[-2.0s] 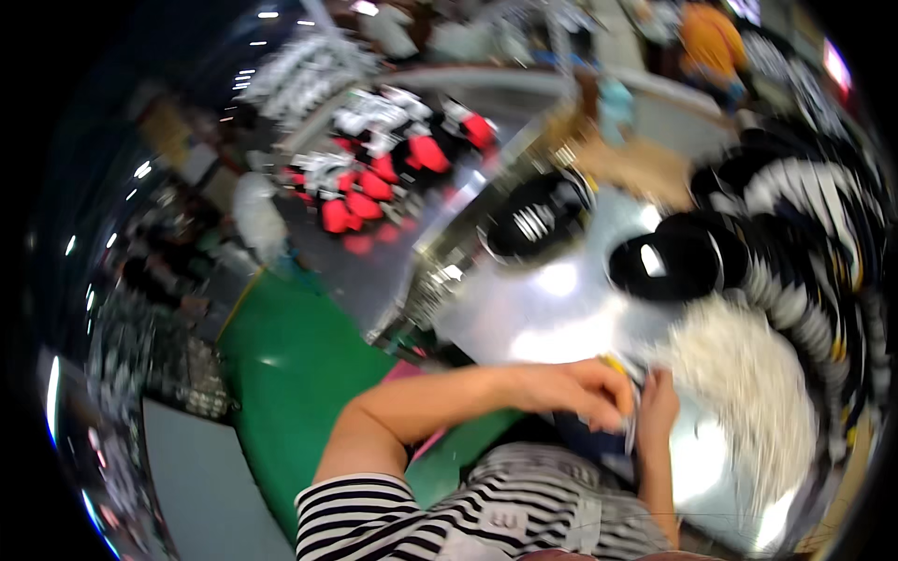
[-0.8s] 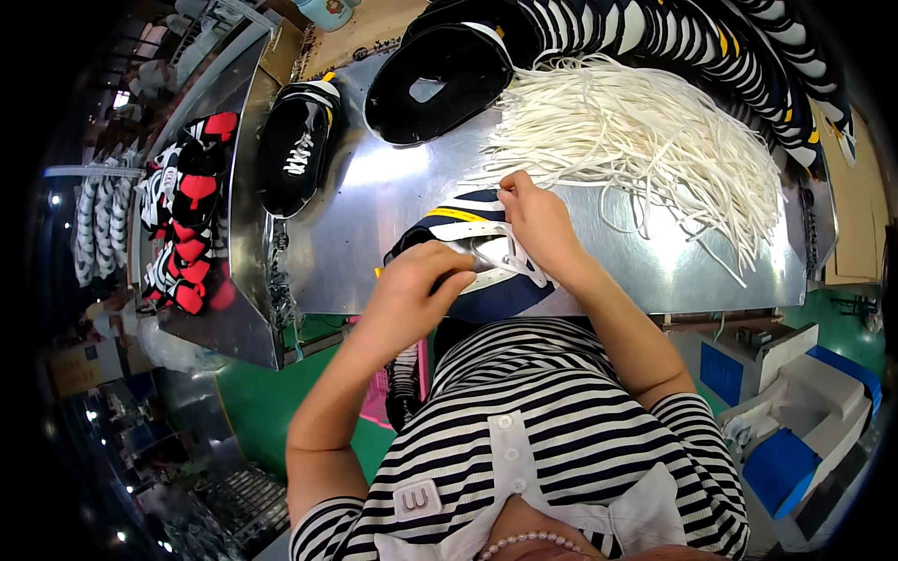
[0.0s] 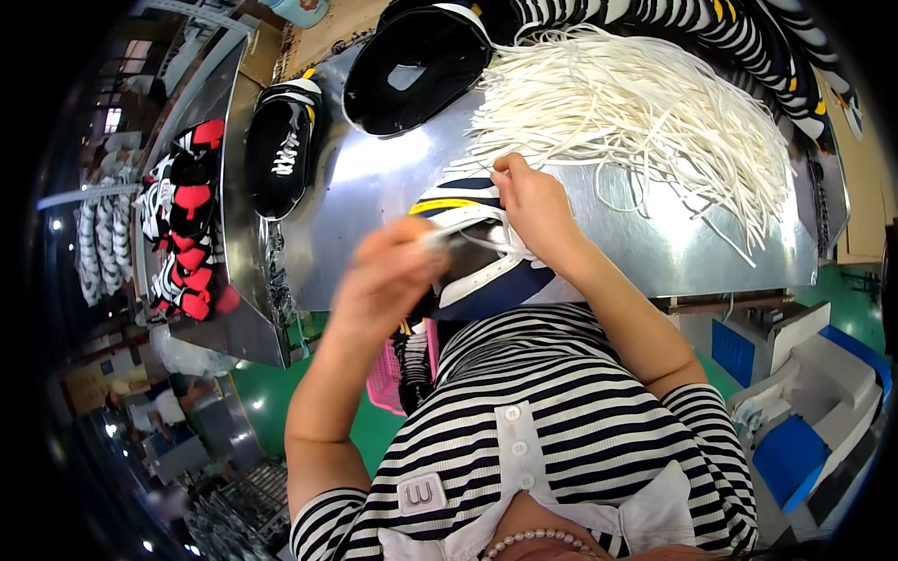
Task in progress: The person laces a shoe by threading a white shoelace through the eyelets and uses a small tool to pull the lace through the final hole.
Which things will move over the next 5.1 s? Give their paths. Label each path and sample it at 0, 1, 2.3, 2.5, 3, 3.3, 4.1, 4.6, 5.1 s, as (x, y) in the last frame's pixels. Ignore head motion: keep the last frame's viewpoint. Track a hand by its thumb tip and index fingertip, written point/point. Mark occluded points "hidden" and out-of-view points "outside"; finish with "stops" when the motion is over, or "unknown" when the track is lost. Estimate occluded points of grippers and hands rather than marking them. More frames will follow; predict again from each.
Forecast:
navy and white shoe upper: (480, 252) (475, 247) (475, 265) (463, 263) (456, 270) (458, 268) (463, 262) (433, 207) (436, 208)
white shoelace: (484, 241) (500, 243) (506, 270) (496, 269) (489, 275) (488, 274) (482, 262) (440, 192) (473, 209)
small lacing hook tool: hidden (514, 276) (513, 223) (503, 224) (499, 235) (498, 252) (537, 242) (535, 376) (516, 280)
left hand: (413, 254)/(428, 244) (484, 270)/(466, 258) (492, 306)/(480, 295) (490, 301)/(453, 249) (467, 262)/(443, 234) (464, 263)/(443, 233) (442, 265)/(439, 234) (452, 224)/(437, 213) (460, 250)/(447, 231)
right hand: (494, 178)/(501, 173) (518, 285)/(519, 270) (489, 243)/(479, 227) (479, 229)/(474, 216) (494, 248)/(493, 224) (494, 261)/(495, 245) (522, 254)/(534, 237) (539, 366)/(533, 359) (491, 294)/(490, 288)

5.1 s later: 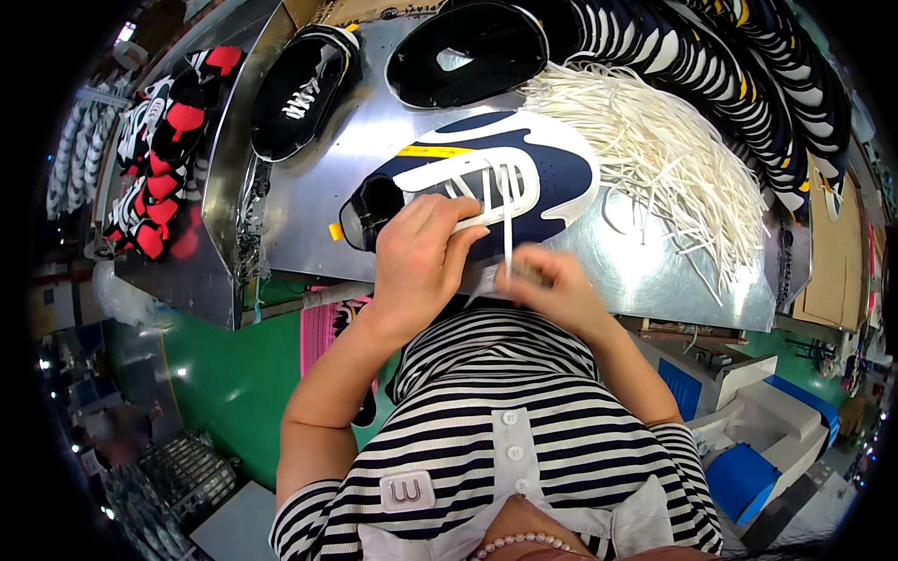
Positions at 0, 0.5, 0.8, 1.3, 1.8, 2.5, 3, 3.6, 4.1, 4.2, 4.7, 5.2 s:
navy and white shoe upper: (470, 185) (466, 211) (464, 213) (465, 213) (460, 229) (460, 239) (455, 249) (455, 247) (458, 255) (454, 253) (456, 249) (466, 243)
white shoelace: (502, 196) (497, 207) (494, 214) (493, 217) (485, 257) (494, 255) (494, 262) (497, 264) (488, 272) (486, 262) (480, 262) (476, 258)
small lacing hook tool: (525, 275) (526, 202) (532, 207) (520, 255) (542, 271) (539, 160) (508, 218) (517, 243) (506, 244) (541, 237) (512, 227) (499, 240)
left hand: (482, 233)/(475, 210) (479, 238)/(474, 222) (485, 239)/(469, 224) (486, 246)/(469, 235) (472, 268)/(465, 259) (476, 277)/(471, 268) (472, 243)/(441, 197) (473, 245)/(449, 209) (454, 249)/(449, 213) (456, 250)/(447, 213) (460, 250)/(446, 206) (466, 235)/(461, 207)
right hand: (499, 283)/(496, 278) (509, 207)/(515, 195) (511, 209)/(523, 194) (514, 257)/(522, 253) (534, 268)/(541, 251) (521, 173)/(518, 153) (480, 235)/(480, 229) (504, 248)/(510, 235) (499, 250)/(504, 231) (516, 246)/(520, 228) (504, 228)/(503, 215) (489, 256)/(478, 244)

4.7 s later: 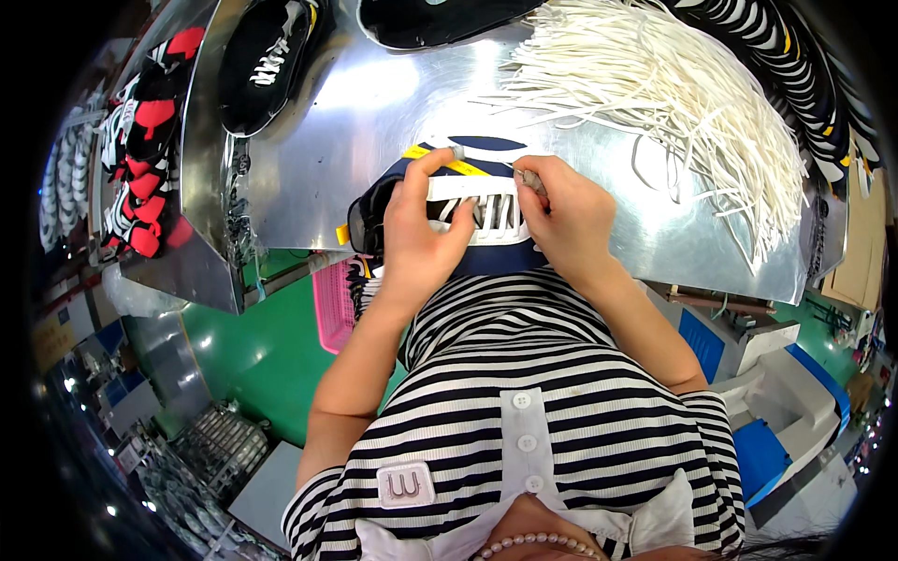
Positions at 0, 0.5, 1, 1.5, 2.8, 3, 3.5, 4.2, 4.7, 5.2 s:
navy and white shoe upper: (466, 208) (475, 203) (477, 186) (473, 196) (481, 216) (482, 217) (207, 117) (294, 17) stops
navy and white shoe upper: (449, 14) (449, 14) (449, 14) (449, 14) (449, 14) (449, 14) (449, 14) outside (390, 159) (406, 163)
white shoelace: (495, 212) (489, 209) (506, 185) (505, 171) (514, 216) (517, 216) (421, 124) (286, 26) stops
white shoelace: hidden hidden hidden hidden hidden hidden hidden hidden (628, 211) (499, 210)
small lacing hook tool: (532, 181) (516, 200) (575, 243) (521, 197) (561, 158) (563, 155) (546, 154) (506, 153) (664, 227) (469, 145)
left hand: (470, 208)/(451, 158) (476, 193)/(469, 159) (469, 224)/(451, 170) (488, 232)/(473, 206) (466, 265)/(466, 229) (424, 281)/(397, 259) (264, 97)/(249, 86) (391, 26)/(374, 21) (395, 90)/(365, 61) (369, 179)/(360, 168)
right hand: (521, 181)/(520, 167) (505, 217)/(490, 206) (533, 251)/(529, 233) (488, 205)/(492, 207) (544, 157)/(550, 143) (542, 158)/(545, 143) (567, 132)/(563, 110) (469, 172)/(465, 157) (630, 218)/(621, 210) (442, 158)/(443, 161)

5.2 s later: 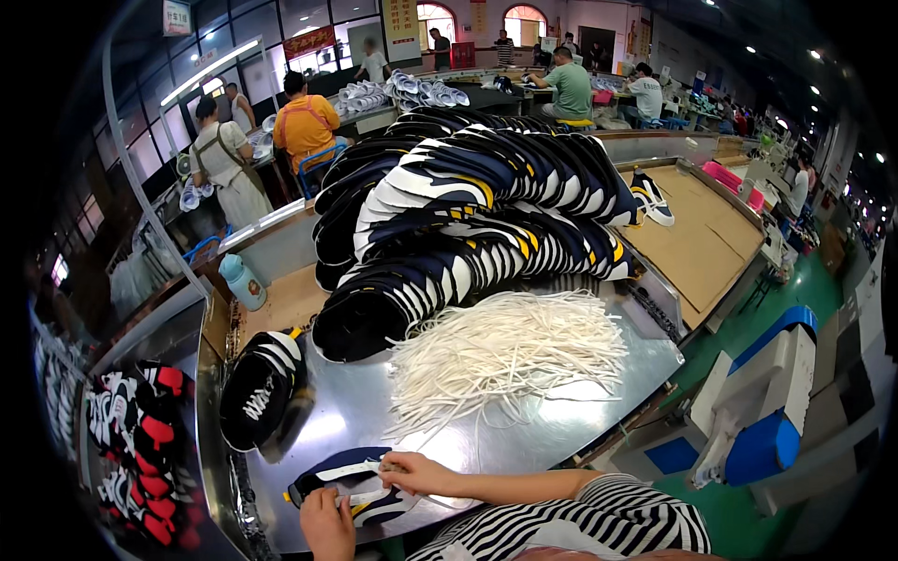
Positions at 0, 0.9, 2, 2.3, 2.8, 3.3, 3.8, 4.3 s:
navy and white shoe upper: (358, 487) (362, 489) (371, 492) (378, 508) (376, 483) (357, 470) (375, 464) (380, 478)
white shoelace: (428, 495) (402, 489) (415, 500) (426, 513) (435, 493) (419, 452) (451, 478) (409, 460)
small lacing hook tool: (390, 467) (411, 476) (427, 477) (428, 458) (429, 429) (427, 478) (507, 483) (416, 442)
left hand: (342, 504)/(335, 498) (369, 480)/(391, 476) (393, 490)/(392, 483) (396, 496)/(386, 475) (381, 481)/(387, 479) (387, 490)/(379, 482) (392, 484)/(382, 472) (409, 472)/(400, 471)
right hand: (379, 480)/(381, 482) (394, 484)/(397, 466) (412, 486)/(413, 482) (400, 486)/(403, 476) (408, 453)/(412, 433) (414, 490)/(417, 486) (490, 500)/(485, 497) (400, 453)/(397, 442)

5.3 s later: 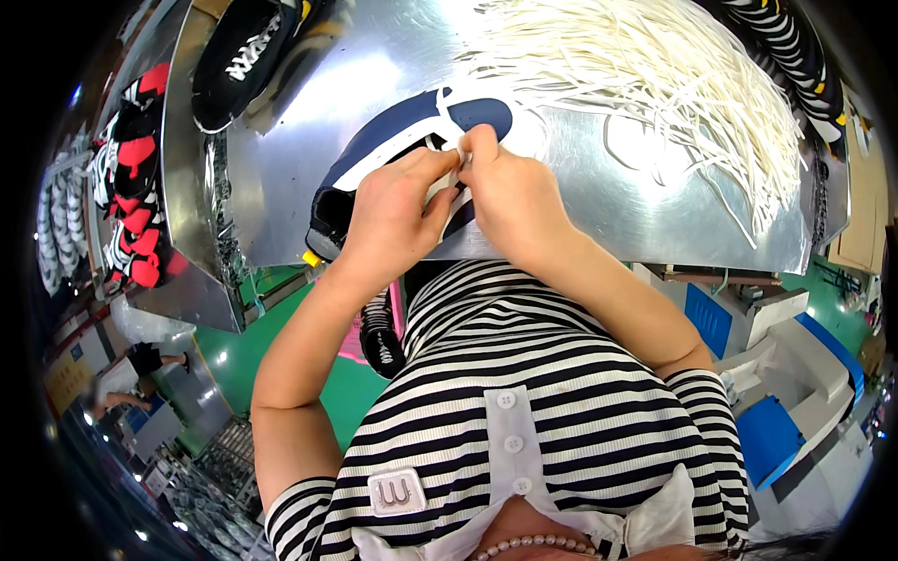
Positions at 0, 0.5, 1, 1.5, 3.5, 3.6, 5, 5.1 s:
navy and white shoe upper: (418, 168) (382, 162) (402, 160) (418, 166) (417, 177) (417, 176) (417, 168) (424, 166)
white shoelace: (449, 123) (459, 226) (458, 200) (432, 194) (472, 179) (472, 178) (292, 201) (412, 172)
small lacing hook tool: (464, 161) (536, 116) (539, 125) (540, 132) (513, 169) (512, 169) (474, 99) (478, 95)
left hand: (451, 193)/(459, 166) (414, 208)/(421, 183) (410, 163)/(412, 158) (322, 175)/(322, 166) (455, 165)/(447, 157) (454, 165)/(447, 159) (135, 356)/(132, 324) (360, 235)/(343, 219)
right hand: (472, 185)/(477, 166) (496, 143)/(512, 102) (481, 148)/(509, 114) (490, 144)/(509, 122) (490, 174)/(499, 159) (490, 172)/(499, 161) (466, 114)/(478, 103) (471, 108)/(485, 93)

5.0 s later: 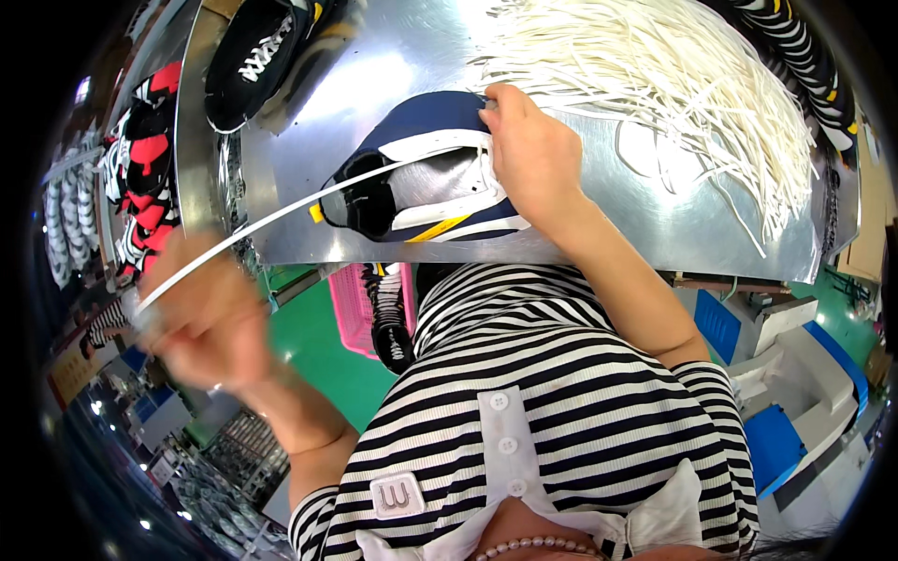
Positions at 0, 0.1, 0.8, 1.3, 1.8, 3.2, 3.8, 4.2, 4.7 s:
navy and white shoe upper: (432, 168) (439, 166) (447, 164) (428, 168) (438, 175) (422, 193) stops
white shoelace: (309, 201) (427, 174) (474, 163) (458, 163) (455, 189) (464, 202) (480, 201) stops
small lacing hook tool: (490, 101) (494, 98) (511, 216) (469, 191) (488, 204) (484, 183) (508, 173) (493, 180) (504, 180)
left hand: (152, 348)/(149, 317) (375, 234)/(359, 219) (462, 205)/(441, 192) (450, 212)/(440, 200) (463, 225)/(457, 217) (443, 190)/(417, 164) (443, 194)/(422, 159) (443, 197)/(422, 160) (457, 193)/(422, 168)
right hand: (482, 116)/(494, 105) (487, 110)/(501, 95) (496, 220)/(505, 204) (470, 201)/(484, 182) (476, 213)/(464, 190) (474, 190)/(476, 173) (499, 184)/(505, 166) (482, 186)/(491, 171) (493, 188)/(500, 171)

